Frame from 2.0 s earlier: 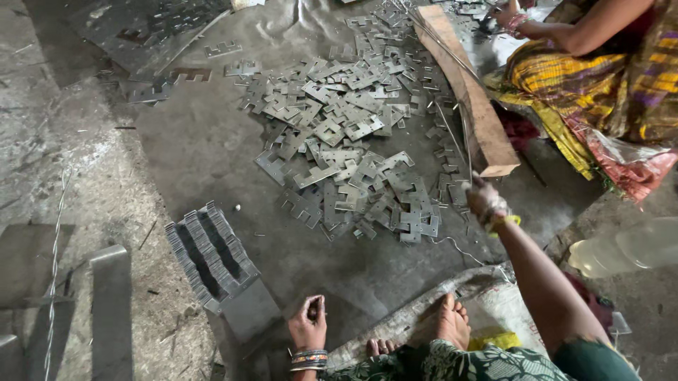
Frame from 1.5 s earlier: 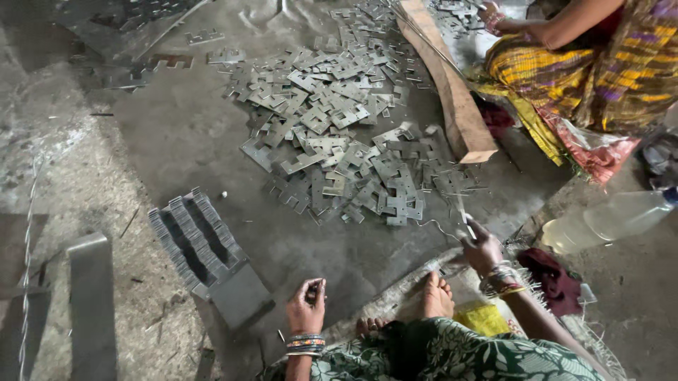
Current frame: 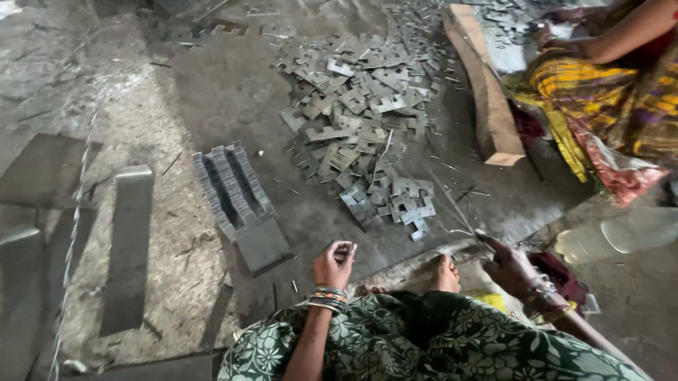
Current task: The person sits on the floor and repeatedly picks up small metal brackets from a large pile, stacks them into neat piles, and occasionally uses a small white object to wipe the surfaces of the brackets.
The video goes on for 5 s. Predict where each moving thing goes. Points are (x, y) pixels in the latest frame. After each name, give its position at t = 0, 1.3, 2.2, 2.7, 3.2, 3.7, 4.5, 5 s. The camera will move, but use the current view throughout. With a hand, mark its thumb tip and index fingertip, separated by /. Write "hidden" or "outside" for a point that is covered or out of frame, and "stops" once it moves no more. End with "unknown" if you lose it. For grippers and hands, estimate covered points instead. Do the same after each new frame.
bent wire hook tool: (453, 206) (448, 146) (479, 164) stops
small stack of notched metal brackets: hidden hidden (351, 215) (339, 233) (320, 260) (348, 244) (330, 249) (343, 247)
left hand: (355, 245)/(350, 246) (335, 263)/(330, 264) (344, 215)/(333, 220) (335, 241)/(327, 241) (333, 254)/(320, 250) (352, 256)/(346, 245) (332, 246)/(314, 240) (347, 246)/(331, 241)
right hand: (484, 263)/(479, 232) (456, 209)/(463, 188) (410, 209)/(399, 185) (364, 230)/(344, 208) (364, 209)/(349, 193) (371, 220)/(367, 207) (354, 245)/(350, 224) (353, 241)/(354, 225)

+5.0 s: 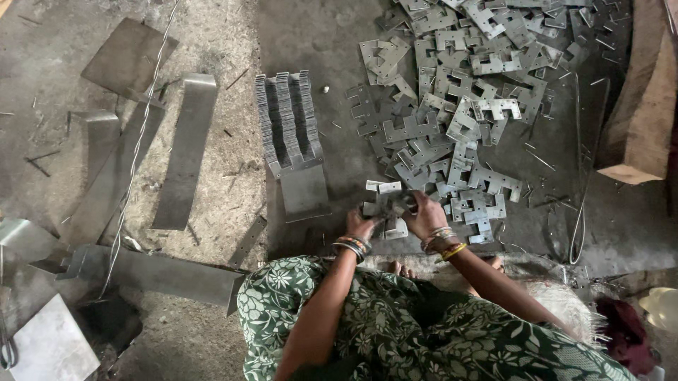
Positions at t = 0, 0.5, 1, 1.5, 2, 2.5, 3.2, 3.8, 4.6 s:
small stack of notched metal brackets: (383, 210) (373, 212) (368, 215) (367, 216) (362, 215) (385, 220) (393, 220) (401, 223) (402, 229)
left hand: (388, 209)/(375, 198) (357, 194)/(368, 183) (374, 203)/(369, 193) (354, 193)/(364, 189) (348, 195)/(354, 187) (363, 198)/(392, 200) (372, 196)/(402, 206) (392, 198)/(411, 211) (383, 200)/(389, 203)
right hand: (396, 207)/(403, 191) (411, 193)/(419, 171) (412, 198)/(415, 181) (404, 204)/(407, 193) (407, 211)/(409, 196) (494, 187)/(493, 157) (449, 180)/(470, 157) (469, 228)/(496, 207) (471, 224)/(468, 196)

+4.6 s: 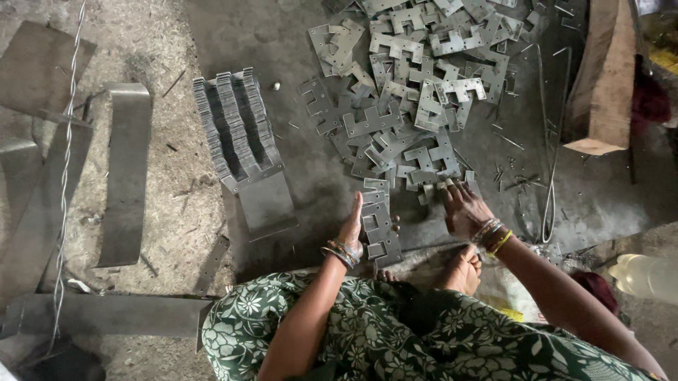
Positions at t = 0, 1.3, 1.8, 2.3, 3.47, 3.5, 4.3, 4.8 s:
small stack of notched metal brackets: (379, 221) (370, 223) (365, 220) (367, 221) (359, 213) (360, 214) (352, 214) (344, 218)
left hand: (356, 195)/(363, 195) (363, 200)/(363, 199) (364, 201)/(366, 194) (361, 200)/(368, 197) (342, 197)/(352, 194) (341, 197)/(350, 194) (325, 201)/(341, 196) (318, 215)/(317, 192)
right hand: (447, 209)/(441, 182) (444, 177)/(453, 151) (452, 161)/(450, 153) (432, 179)/(437, 162) (419, 196)/(414, 182) (412, 200)/(412, 186) (405, 214)/(406, 198) (465, 195)/(485, 173)

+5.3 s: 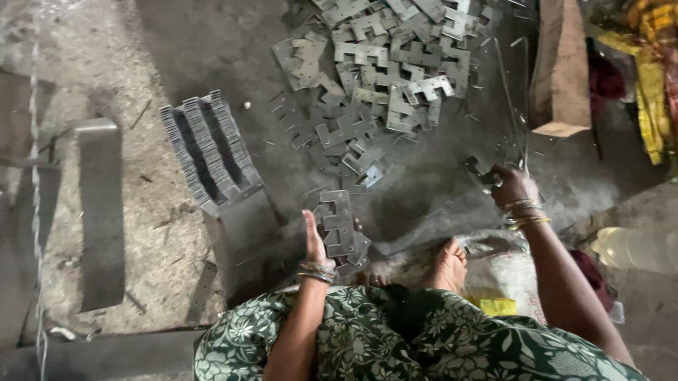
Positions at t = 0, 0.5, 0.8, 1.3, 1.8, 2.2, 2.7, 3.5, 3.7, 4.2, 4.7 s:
small stack of notched metal brackets: (339, 224) (352, 232) (347, 245) (348, 238) (352, 243) (350, 236) (354, 229) (355, 241) (347, 232) (342, 231) (349, 230)
E-shaped metal bracket: (402, 109) (402, 109) (401, 104) (416, 145) (416, 152) (416, 152) (416, 152) (416, 152) (416, 152) (416, 152) (431, 153)
left hand: (305, 213)/(315, 209) (337, 217)/(347, 208) (328, 228)/(349, 225) (336, 219)/(343, 209) (326, 220)/(338, 213) (325, 215)/(334, 205) (339, 211)/(349, 203) (340, 220)/(360, 222) (323, 218)/(352, 218) (312, 217)/(334, 213) (325, 216)/(343, 211)
right hand: (481, 185)/(478, 168) (393, 155)/(396, 130) (378, 113)/(400, 92) (406, 173)/(407, 159) (361, 152)/(339, 124) (369, 167)/(356, 147) (400, 171)/(371, 149) (348, 171)/(331, 146) (337, 178)/(332, 149) (351, 189)/(341, 175) (426, 154)/(437, 131)

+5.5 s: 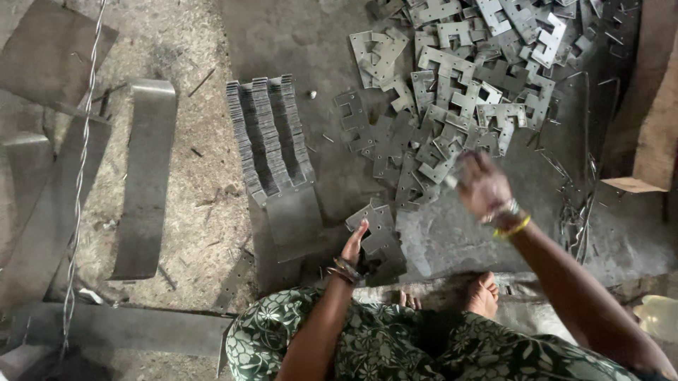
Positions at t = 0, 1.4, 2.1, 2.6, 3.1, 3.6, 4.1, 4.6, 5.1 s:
small stack of notched metal brackets: (378, 239) (374, 242) (371, 227) (378, 230) (380, 230) (385, 228) (385, 228) (388, 232) (388, 233)
left hand: (363, 216)/(380, 216) (349, 224)/(369, 224) (363, 221)/(377, 224) (362, 220)/(380, 218) (364, 222)/(383, 217) (370, 223)/(383, 220) (376, 222)/(388, 220) (386, 225)/(397, 225) (387, 223)/(400, 225)
right hand: (447, 173)/(443, 156) (384, 158)/(378, 138) (413, 173)/(433, 151) (423, 184)/(400, 158) (427, 177)/(421, 157) (472, 182)/(490, 170) (430, 220)/(426, 203) (437, 214)/(433, 205) (445, 217)/(437, 207)

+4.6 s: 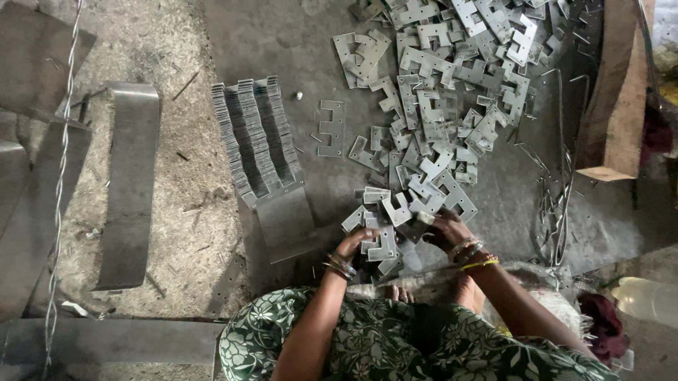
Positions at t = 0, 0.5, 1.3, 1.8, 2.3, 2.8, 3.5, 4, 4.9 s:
small stack of notched metal brackets: (378, 231) (378, 232) (385, 238) (382, 235) (396, 229) (387, 220) (395, 223) (393, 226) (385, 210)
left hand: (375, 224)/(386, 223) (377, 221)/(389, 223) (376, 223)/(388, 221) (382, 232)/(390, 225) (394, 238)/(389, 217) (367, 194)/(369, 184) (371, 199)/(375, 180) (381, 207)/(379, 181) (395, 218)/(378, 209)
right hand: (425, 210)/(421, 202) (433, 213)/(425, 204) (431, 224)/(426, 198) (405, 230)/(405, 204) (397, 246)/(413, 205) (408, 232)/(414, 198) (408, 229)/(423, 193) (409, 230)/(415, 197) (422, 237)/(439, 200)

